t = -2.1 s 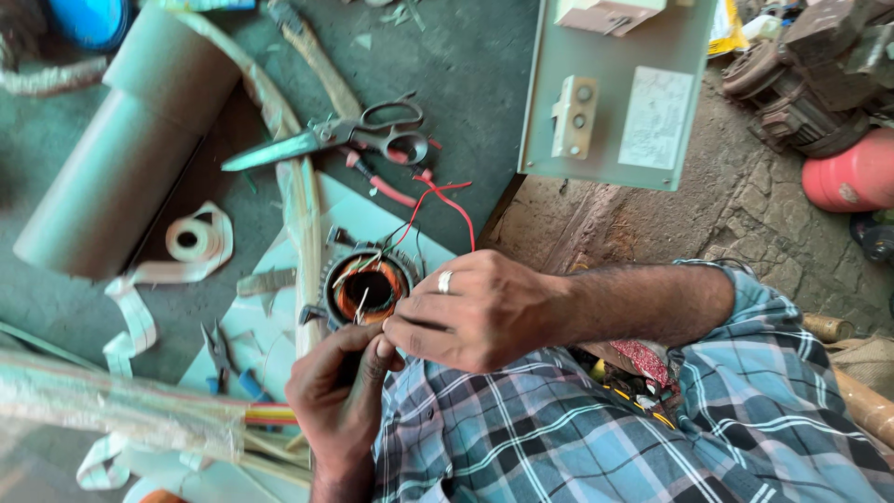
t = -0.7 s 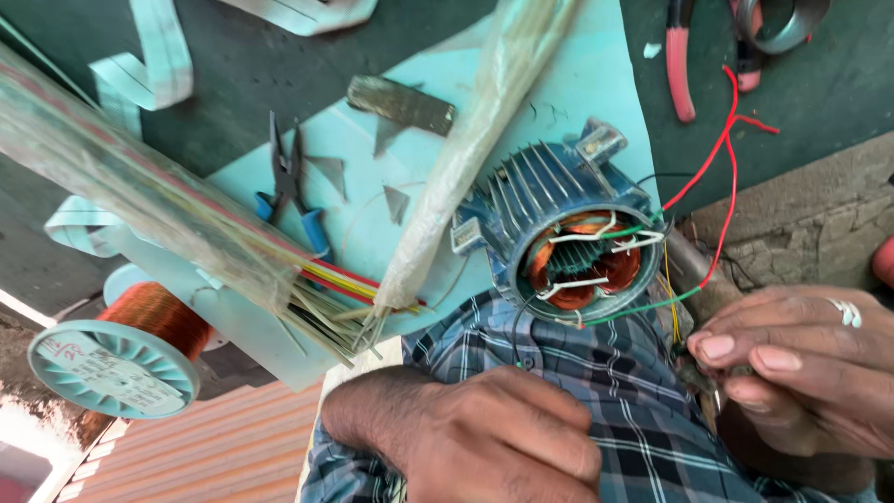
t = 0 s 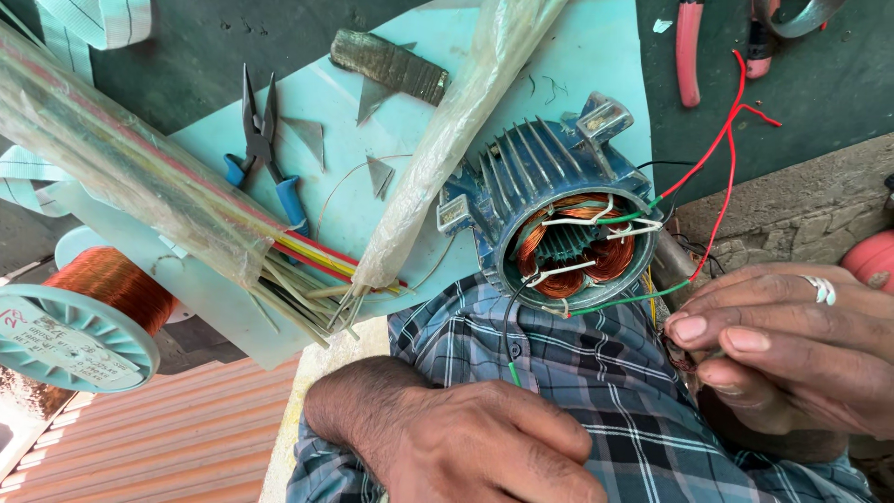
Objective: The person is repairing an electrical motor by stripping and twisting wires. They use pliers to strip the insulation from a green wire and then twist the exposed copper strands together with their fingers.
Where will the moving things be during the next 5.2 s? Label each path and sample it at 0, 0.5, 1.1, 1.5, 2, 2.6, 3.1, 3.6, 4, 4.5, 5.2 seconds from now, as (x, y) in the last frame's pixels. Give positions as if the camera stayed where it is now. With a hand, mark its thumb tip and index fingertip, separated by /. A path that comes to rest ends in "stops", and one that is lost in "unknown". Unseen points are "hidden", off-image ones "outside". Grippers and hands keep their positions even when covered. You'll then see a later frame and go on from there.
left hand: outside/(549, 502) (618, 431)/(620, 427) (591, 381)/(609, 410) (560, 407)/(569, 393) (661, 369)/(636, 387) (645, 334)/(642, 322) (712, 366)/(704, 354) (719, 431)/(774, 428) outside outside outside
right hand: (711, 383)/(715, 342) (703, 375)/(710, 335) (727, 399)/(737, 333) (720, 406)/(739, 321) (707, 397)/(727, 312) (708, 412)/(726, 313) (722, 415)/(719, 308) (712, 424)/(721, 316) (693, 413)/(707, 310) (720, 428)/(715, 310) (703, 421)/(720, 311)

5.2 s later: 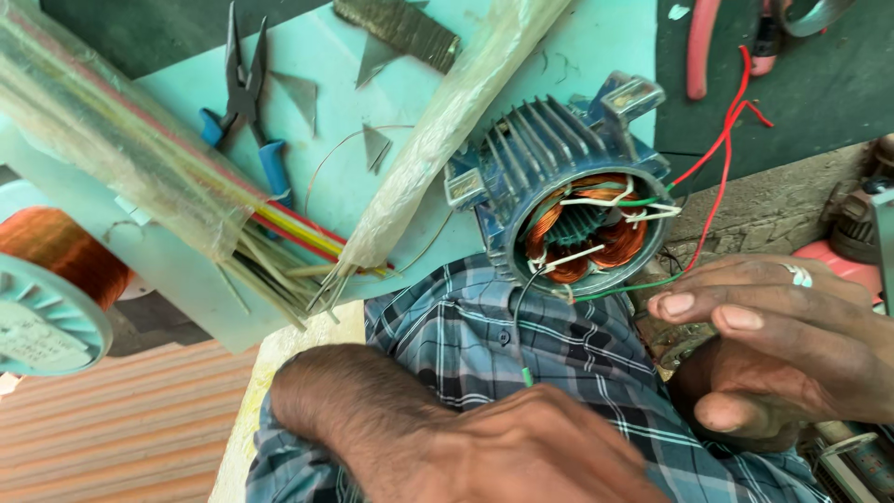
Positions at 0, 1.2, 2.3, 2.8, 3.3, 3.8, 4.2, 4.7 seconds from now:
black lead wire with green sleeve: (527, 376) hidden (658, 450) (590, 377) (606, 358) (580, 305) (592, 297) (677, 310)
left hand: outside (672, 456)/(692, 443) (619, 420)/(661, 426) (579, 348)/(618, 367) (511, 319)/(598, 307) (543, 294)/(563, 281) (548, 271)/(559, 255) (552, 280)/(562, 265)
right hand: (697, 419)/(724, 307) (698, 423)/(750, 398) (761, 490)/(781, 462) (781, 434)/(802, 414) (666, 379)/(724, 351) (604, 317)/(608, 312) (620, 332)/(640, 330) (783, 353)/(805, 344)

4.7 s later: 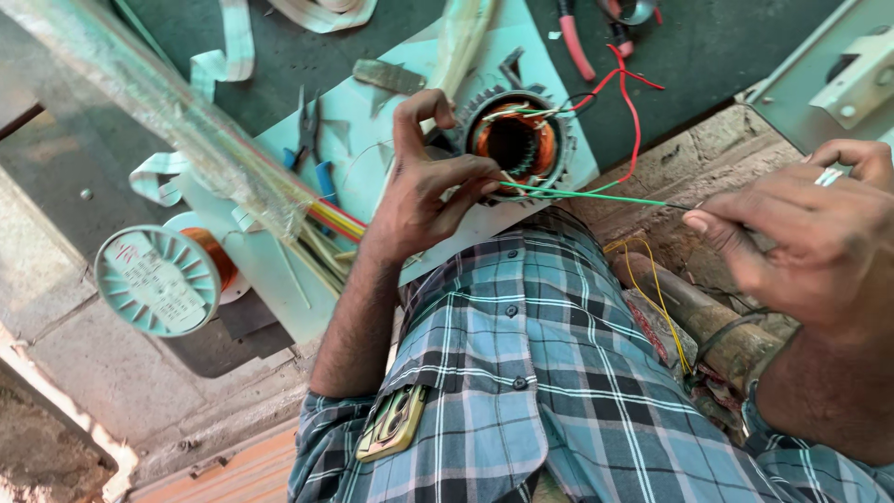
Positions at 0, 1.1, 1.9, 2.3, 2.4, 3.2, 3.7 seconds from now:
black lead wire with green sleeve: (587, 196) (527, 146) (549, 180) (551, 171) (553, 163) (557, 135) (553, 134)
left hand: (496, 194)/(492, 170) (455, 170)/(468, 128) (487, 198)/(488, 182) (493, 190)/(486, 180) (494, 193)/(498, 177) (502, 193)/(534, 182) (485, 190)/(529, 180)
right hand: (687, 220)/(703, 210) (608, 157)/(613, 139) (601, 176)/(596, 166) (609, 159)/(590, 154) (603, 145)/(583, 137) (561, 93)/(563, 69) (649, 78)/(655, 51)

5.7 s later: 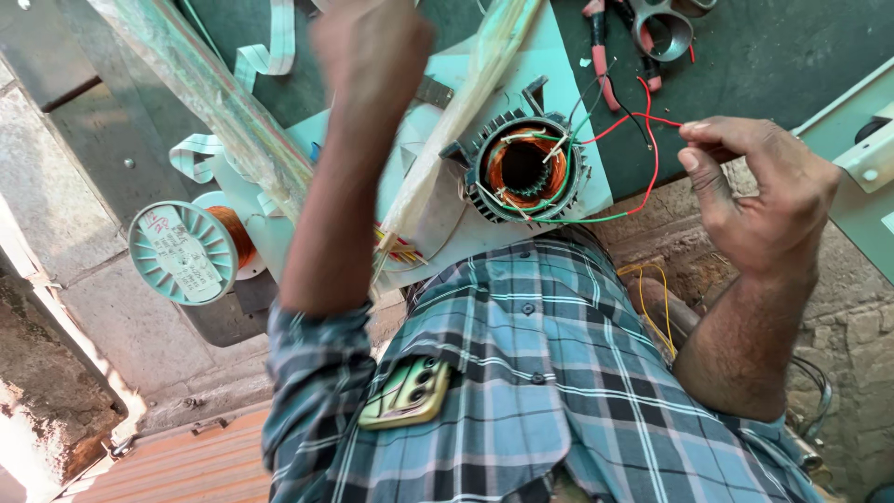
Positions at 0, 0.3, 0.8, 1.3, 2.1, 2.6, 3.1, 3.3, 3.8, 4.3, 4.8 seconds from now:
black lead wire with green sleeve: (574, 133) (574, 133) (574, 133) (574, 133) (586, 108) (585, 103) (572, 115) (586, 121) (586, 121) (586, 121) hidden
short green insulation sleeve: hidden (598, 137) (579, 77) (580, 119) (603, 112) (613, 114) (614, 109) (616, 131) (599, 142) (617, 136) (584, 125)
left hand: (410, 19)/(396, 0) (572, 150)/(567, 112) (546, 132)/(556, 112) (539, 137)/(555, 115) (543, 132)/(558, 110) (547, 137)/(550, 119) (544, 139)/(552, 122) (543, 144)/(561, 122) (546, 144)/(563, 121) (547, 144)/(558, 124) (549, 149)/(564, 132)
right hand: (675, 136)/(697, 122) (612, 128)/(626, 97) (592, 88)/(587, 72) (608, 122)/(600, 105) (624, 101)/(626, 74) (618, 91)/(616, 82) (640, 38)/(623, 34) (696, 74)/(672, 64) (653, 140)/(622, 116) (632, 152)/(622, 114) (608, 124)/(596, 111)

